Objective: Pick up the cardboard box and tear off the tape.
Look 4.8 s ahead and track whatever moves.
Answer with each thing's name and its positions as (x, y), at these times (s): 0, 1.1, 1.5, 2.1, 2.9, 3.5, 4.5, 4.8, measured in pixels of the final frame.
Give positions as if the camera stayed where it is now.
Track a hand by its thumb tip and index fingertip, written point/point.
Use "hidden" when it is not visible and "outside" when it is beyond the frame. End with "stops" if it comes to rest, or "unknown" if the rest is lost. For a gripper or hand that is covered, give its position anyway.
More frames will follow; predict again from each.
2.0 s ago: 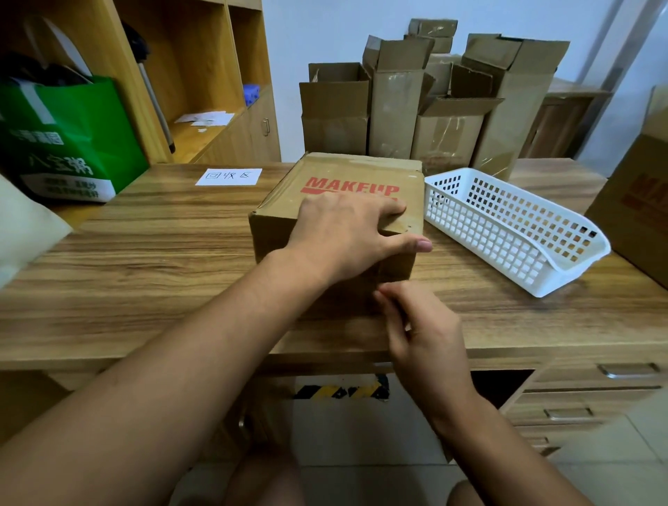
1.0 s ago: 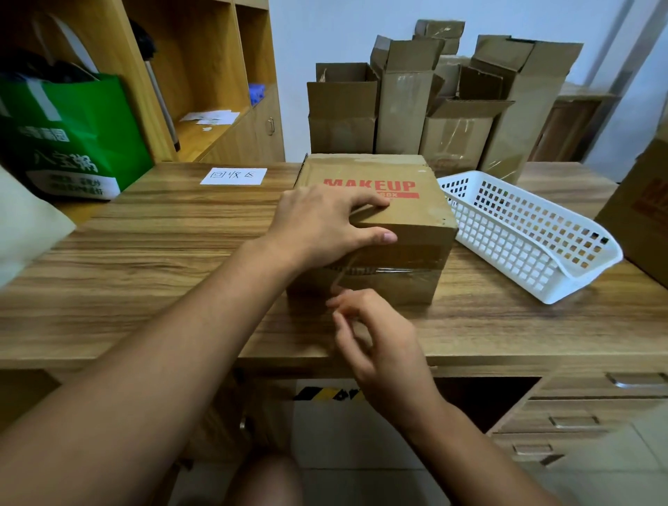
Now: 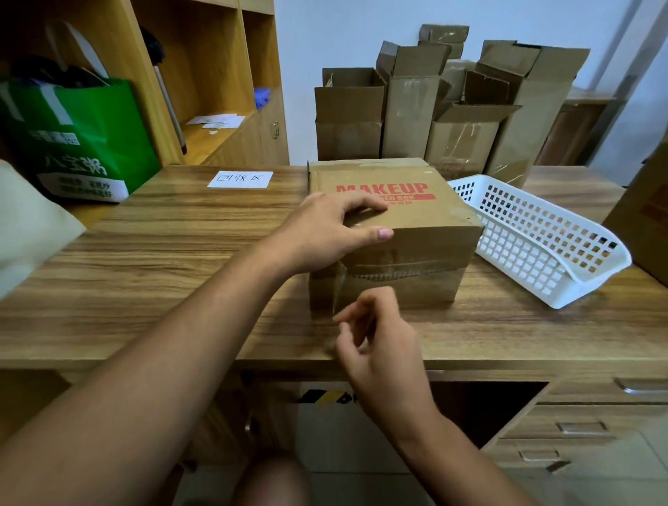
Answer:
cardboard MAKEUP box with shipping label: (388, 227) (389, 230) (387, 231) (367, 231) (347, 235) (342, 237) stops
clear tape strip: (338, 297) (329, 302) (342, 300) (349, 304) (391, 314) (382, 309) (350, 317) (287, 344)
left hand: (393, 232)/(387, 204) (388, 232)/(389, 208) (384, 230)/(386, 213) (385, 243)/(391, 211) (416, 258)/(405, 210) (399, 259)/(391, 220) (386, 248)/(388, 219) (388, 245)/(388, 217)
right hand: (338, 328)/(345, 315) (331, 327)/(331, 331) (340, 310)/(356, 283) (339, 311)/(354, 288) (388, 325)/(389, 333) (391, 325)/(393, 330) (356, 315)/(350, 275) (306, 348)/(283, 322)

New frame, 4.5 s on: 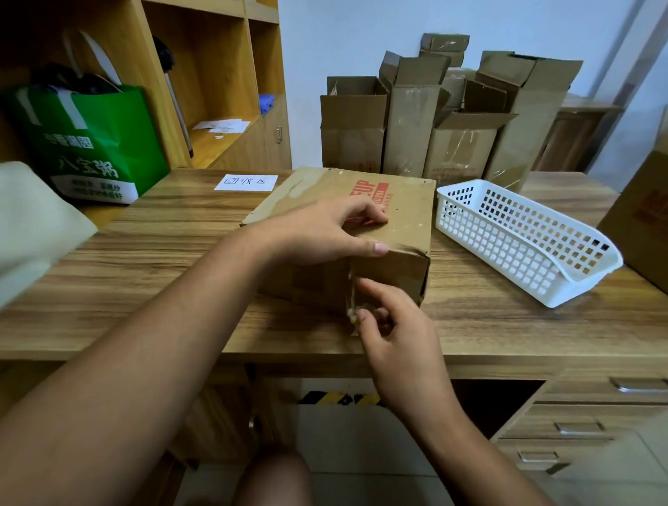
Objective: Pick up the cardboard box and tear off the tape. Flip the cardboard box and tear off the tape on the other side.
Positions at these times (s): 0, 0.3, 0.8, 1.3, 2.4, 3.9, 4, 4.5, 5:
white plastic basket: (525, 240) (525, 240) (525, 240) (525, 240) (527, 267) (519, 274) stops
clear tape strip: (354, 312) (295, 336) (472, 283) (550, 207) (521, 317) (513, 296) (519, 306) hidden hidden
left hand: (389, 247)/(390, 220) (390, 244)/(390, 218) (390, 240)/(391, 221) (390, 236)/(389, 222) (387, 233)/(388, 222) (392, 234)/(389, 223) (390, 234)/(388, 223) (386, 226)/(380, 215) (385, 227)/(377, 216)
right hand: (359, 309)/(354, 272) (312, 340)/(291, 315) (472, 283)/(462, 275) (550, 216)/(551, 190) (515, 305)/(508, 293) (520, 276)/(498, 275) (521, 262)/(500, 263) (395, 300)/(425, 257) (405, 323)/(396, 298)

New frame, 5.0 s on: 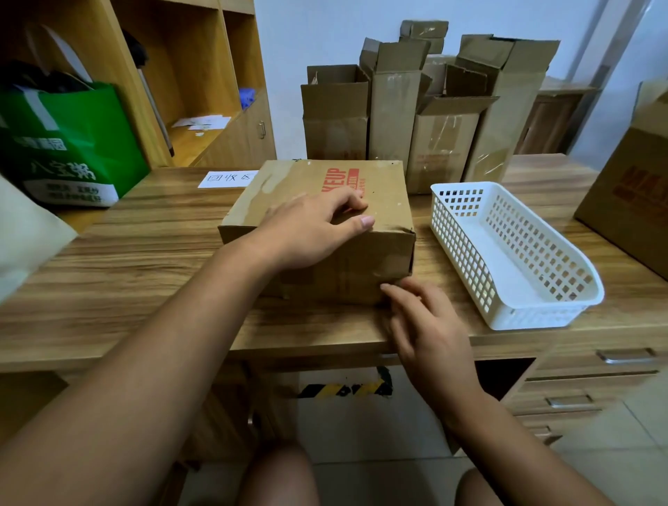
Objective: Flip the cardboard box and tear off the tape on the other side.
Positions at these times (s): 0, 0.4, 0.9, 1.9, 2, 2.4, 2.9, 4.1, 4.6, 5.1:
cardboard MAKEUP box with shipping label: (324, 227) (324, 228) (324, 227) (323, 227) (324, 227) (320, 231) (328, 227) (340, 191) (323, 244) (328, 246)
left hand: (373, 214)/(365, 205) (374, 213)/(364, 207) (374, 213)/(366, 206) (374, 213)/(365, 205) (375, 214)/(366, 205) (374, 228)/(367, 200) (292, 219)/(284, 188) (325, 157)/(336, 133) (371, 203)/(371, 193) (376, 216)/(374, 200)
right hand: (398, 309)/(387, 285) (399, 317)/(388, 291) (404, 312)/(391, 287) (389, 305)/(377, 281) (391, 300)/(375, 280) (401, 272)/(394, 241) (363, 244)/(374, 196) (378, 267)/(343, 267) (371, 299)/(365, 323) (407, 296)/(400, 276)

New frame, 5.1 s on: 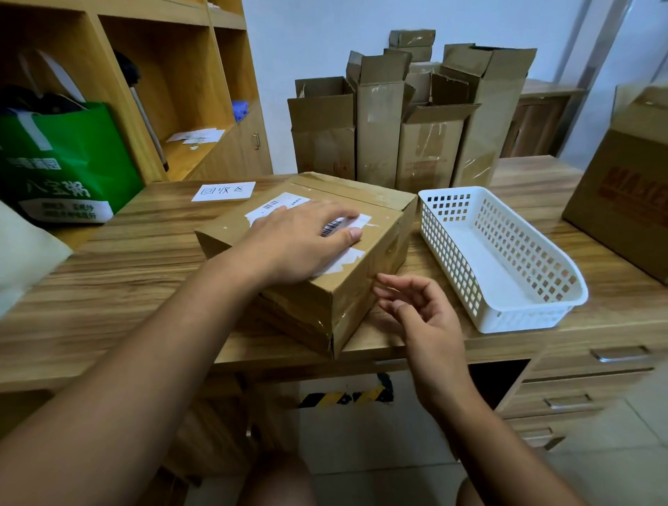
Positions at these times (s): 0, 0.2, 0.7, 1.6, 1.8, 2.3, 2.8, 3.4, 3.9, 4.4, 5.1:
cardboard MAKEUP box with shipping label: (315, 256) (315, 256) (315, 255) (315, 254) (315, 254) (315, 254) (314, 253) (289, 249) (290, 249) (293, 245) (299, 247)
clear tape strip: (355, 297) (355, 297) (355, 297) (365, 291) (367, 298) (364, 299) (352, 346) (357, 300) (373, 286) (369, 304) (363, 285)
left hand: (360, 225)/(360, 209) (360, 225)/(359, 210) (360, 226)/(357, 210) (359, 226)/(356, 210) (358, 225)/(356, 210) (359, 224)/(356, 210) (362, 223)/(356, 210) (348, 201)/(323, 209) (361, 257)/(360, 217) (374, 244)/(348, 214) (349, 250)/(345, 210)
right hand: (396, 302)/(388, 283) (397, 301)/(385, 284) (393, 298)/(387, 281) (377, 280)/(380, 273) (377, 296)/(376, 286) (373, 289)/(370, 288) (372, 367)/(371, 370) (356, 299)/(360, 272) (381, 282)/(375, 280) (378, 316)/(374, 305) (375, 293)/(369, 290)

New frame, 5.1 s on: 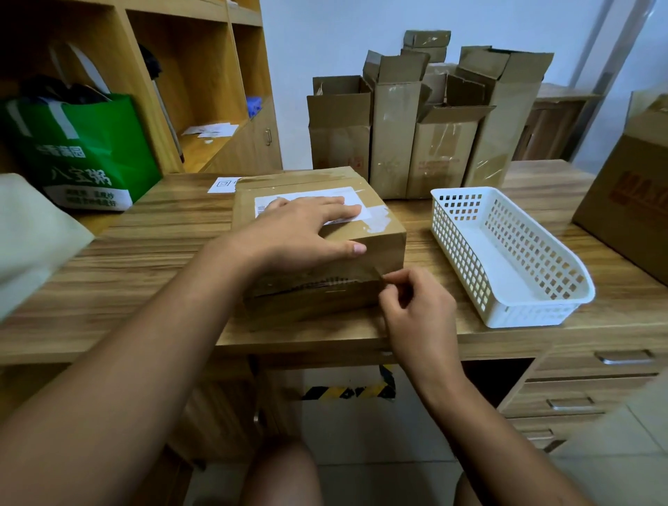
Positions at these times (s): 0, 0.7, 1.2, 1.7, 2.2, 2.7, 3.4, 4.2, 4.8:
clear tape strip: (378, 275) (366, 279) (349, 291) (352, 290) (360, 285) (362, 302) (338, 318) (366, 303) (351, 320)
left hand: (366, 242)/(361, 205) (350, 247)/(352, 212) (361, 243)/(357, 206) (351, 249)/(355, 212) (361, 242)/(359, 206) (367, 236)/(359, 212) (363, 241)/(362, 204) (354, 281)/(368, 220) (367, 275)/(373, 214)
right hand: (388, 284)/(382, 281) (372, 289)/(382, 296) (356, 308)/(363, 289) (337, 304)/(363, 273) (367, 296)/(355, 280) (340, 305)/(364, 305) (348, 326)/(340, 316) (371, 302)/(368, 298) (348, 339)/(347, 337)

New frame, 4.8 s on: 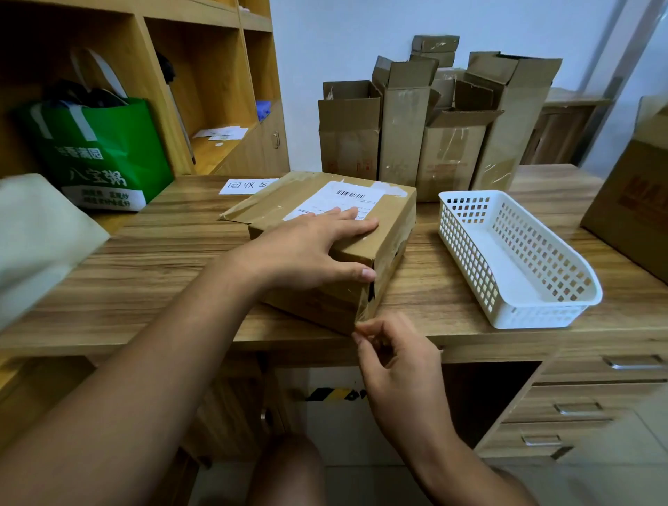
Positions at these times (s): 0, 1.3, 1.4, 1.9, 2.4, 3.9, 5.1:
clear tape strip: (360, 318) (331, 309) (325, 312) (259, 355) (429, 255) (512, 287) (503, 263)
left hand: (377, 274)/(382, 215) (387, 257)/(381, 213) (387, 257)/(381, 213) (389, 256)/(385, 212) (388, 259)/(383, 215) (387, 259)/(384, 215) (379, 263)/(384, 219)
right hand: (358, 336)/(356, 334) (335, 330)/(326, 321) (329, 329)/(319, 317) (270, 359)/(258, 341) (439, 253)/(429, 238) (498, 274)/(494, 267) (513, 262)/(502, 246)

